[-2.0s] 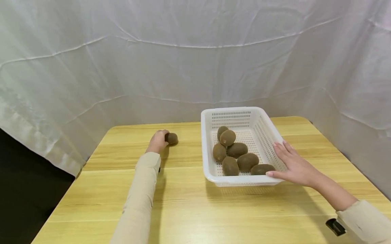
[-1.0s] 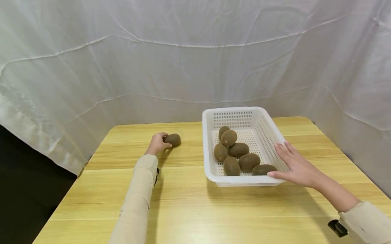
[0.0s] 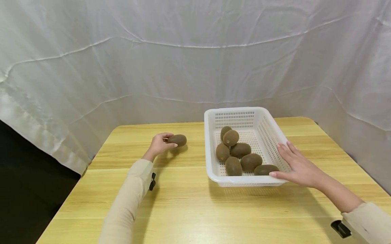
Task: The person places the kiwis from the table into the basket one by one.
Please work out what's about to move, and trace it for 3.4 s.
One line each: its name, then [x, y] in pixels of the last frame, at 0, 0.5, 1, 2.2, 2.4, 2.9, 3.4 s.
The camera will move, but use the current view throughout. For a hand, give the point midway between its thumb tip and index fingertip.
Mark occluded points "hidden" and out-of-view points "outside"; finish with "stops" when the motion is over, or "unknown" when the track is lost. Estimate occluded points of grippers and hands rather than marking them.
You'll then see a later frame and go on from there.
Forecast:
brown kiwi: [177, 140] [181, 137] [185, 134] [215, 145] [219, 151] [224, 165] [224, 171]
left hand: [176, 140] [180, 136] [183, 134] [212, 144] [217, 149] [224, 162] unknown

